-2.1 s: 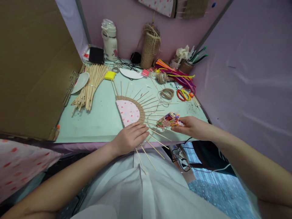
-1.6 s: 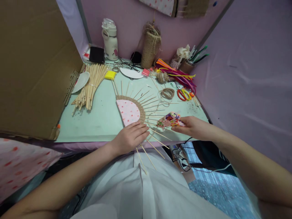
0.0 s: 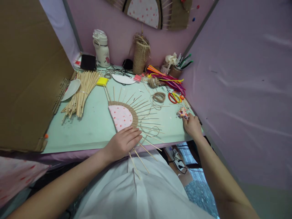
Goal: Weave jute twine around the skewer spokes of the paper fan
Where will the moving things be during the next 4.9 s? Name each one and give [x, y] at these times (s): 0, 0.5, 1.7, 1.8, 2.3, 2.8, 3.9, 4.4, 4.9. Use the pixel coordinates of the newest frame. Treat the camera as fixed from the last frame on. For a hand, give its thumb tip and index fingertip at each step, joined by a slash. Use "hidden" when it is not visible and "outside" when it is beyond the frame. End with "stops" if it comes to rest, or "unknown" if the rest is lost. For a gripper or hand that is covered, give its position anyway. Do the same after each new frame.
polka-dot paper fan with skewer spokes: [128, 119] [128, 120] [127, 120] [128, 120] [128, 120] [128, 120] [125, 120] [126, 117] [129, 100]
small coil of jute twine with loose strand: [159, 98] [159, 98] [158, 98] [158, 98] [158, 99] [158, 99] [160, 98] [161, 98] [155, 104]
left hand: [136, 142]/[143, 138] [136, 142]/[144, 138] [136, 142]/[142, 138] [136, 142]/[142, 138] [136, 142]/[142, 138] [134, 142]/[142, 138] [127, 145]/[136, 140] [124, 136]/[136, 130] [121, 122]/[135, 113]
right hand: [184, 118]/[190, 113] [161, 125]/[157, 124] [151, 126]/[150, 128] [151, 126]/[150, 128] [151, 126]/[150, 127] [170, 122]/[168, 121] [148, 117]/[147, 118] [149, 116]/[148, 117] [149, 90]/[148, 93]

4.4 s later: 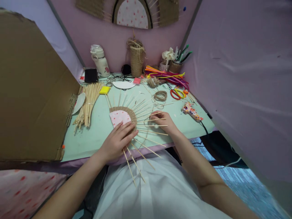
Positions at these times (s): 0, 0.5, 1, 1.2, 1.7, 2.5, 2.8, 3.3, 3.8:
polka-dot paper fan with skewer spokes: [128, 121] [125, 106] [112, 96] [107, 94] [120, 95] [124, 98] [117, 90] [121, 97] hidden
floral patterned glue gun: [191, 111] [191, 111] [191, 111] [191, 111] [189, 108] [167, 93] [168, 98] [162, 97] [160, 97]
small coil of jute twine with loose strand: [160, 97] [153, 105] [149, 92] [160, 95] [167, 92] stops
left hand: [129, 140]/[138, 133] [122, 127]/[131, 117] [105, 109]/[94, 93] [100, 105]/[90, 91] [113, 103]/[101, 91] [120, 109]/[114, 95] [128, 116]/[125, 103] [134, 116]/[137, 101] unknown
right hand: [150, 116]/[150, 118] [144, 93]/[143, 96] [144, 93]/[143, 92] [156, 100]/[153, 100] [186, 111]/[192, 105] [157, 102]/[154, 100] [154, 103]/[151, 104] [150, 101]/[150, 106] [148, 99]/[151, 109]

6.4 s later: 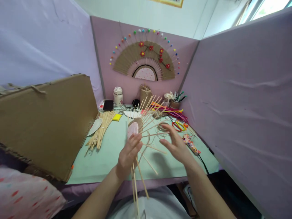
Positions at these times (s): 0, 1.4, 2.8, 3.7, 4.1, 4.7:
right hand: [161, 138]/[163, 126] [162, 133]/[162, 131] [171, 130]/[173, 130] [153, 135]/[154, 134] [152, 134]/[154, 134] [159, 133]/[158, 133]

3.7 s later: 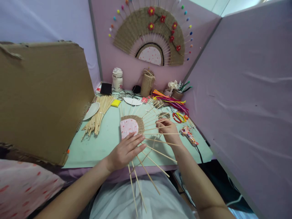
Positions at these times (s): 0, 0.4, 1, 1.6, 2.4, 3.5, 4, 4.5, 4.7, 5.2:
polka-dot paper fan with skewer spokes: [135, 128] [135, 129] [134, 128] [138, 129] [136, 135] [140, 114] [141, 117] [143, 120] stops
floral patterned glue gun: [188, 135] [188, 135] [188, 135] [188, 135] [188, 135] [188, 133] [194, 139] [176, 140] [174, 138] [172, 138]
left hand: [136, 151]/[146, 146] [136, 151]/[146, 146] [136, 150]/[146, 146] [139, 148]/[149, 145] [125, 143]/[127, 139] [133, 121]/[134, 119] [136, 123]/[136, 120] [138, 126]/[139, 123] stops
right hand: [156, 123]/[157, 123] [155, 122]/[156, 123] [162, 122]/[160, 122] [183, 134]/[167, 135] [181, 137]/[175, 134] [186, 135]/[189, 133] [192, 147]/[194, 153] [177, 146]/[187, 157] [176, 144]/[185, 154] [174, 144]/[183, 154]

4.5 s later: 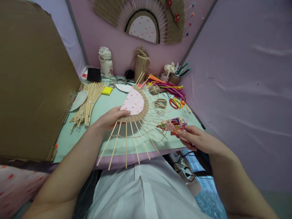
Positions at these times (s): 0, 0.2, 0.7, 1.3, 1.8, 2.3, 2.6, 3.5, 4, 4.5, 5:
floral patterned glue gun: [173, 125] [172, 124] [170, 124] [169, 124] [176, 119] [188, 114] [184, 118] [186, 120] stops
left hand: [132, 113]/[134, 111] [133, 114]/[134, 111] [133, 114]/[134, 112] [133, 115]/[134, 112] [134, 114]/[134, 112] [129, 109]/[128, 108] [129, 109]/[128, 108] [130, 110]/[130, 109] [131, 111]/[132, 110] stops
right hand: [175, 131]/[184, 142] [174, 130]/[183, 138] [172, 129]/[180, 138] [171, 130]/[180, 139] [177, 125]/[187, 135] [187, 119]/[188, 117] [181, 118]/[181, 113] [160, 123]/[161, 126] [161, 121]/[161, 125] [160, 121]/[161, 124] [163, 119]/[163, 124]

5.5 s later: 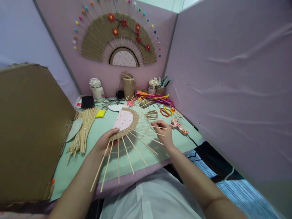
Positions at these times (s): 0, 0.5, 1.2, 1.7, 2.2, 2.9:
polka-dot paper fan with skewer spokes: [127, 123] [125, 122] [121, 121] [118, 119] [120, 121] [122, 123]
floral patterned glue gun: [179, 127] [179, 127] [179, 127] [179, 127] [176, 125] [174, 118]
small coil of jute twine with loose strand: [152, 116] [149, 118] [146, 118] [156, 117] stops
left hand: [121, 130]/[123, 126] [116, 127]/[119, 121] [121, 126]/[119, 125] [116, 124]/[114, 119] unknown
right hand: [152, 122]/[152, 125] [147, 113]/[146, 113] [130, 93]/[129, 94] [138, 117]/[138, 112] [176, 128]/[179, 123] [170, 124]/[169, 126]

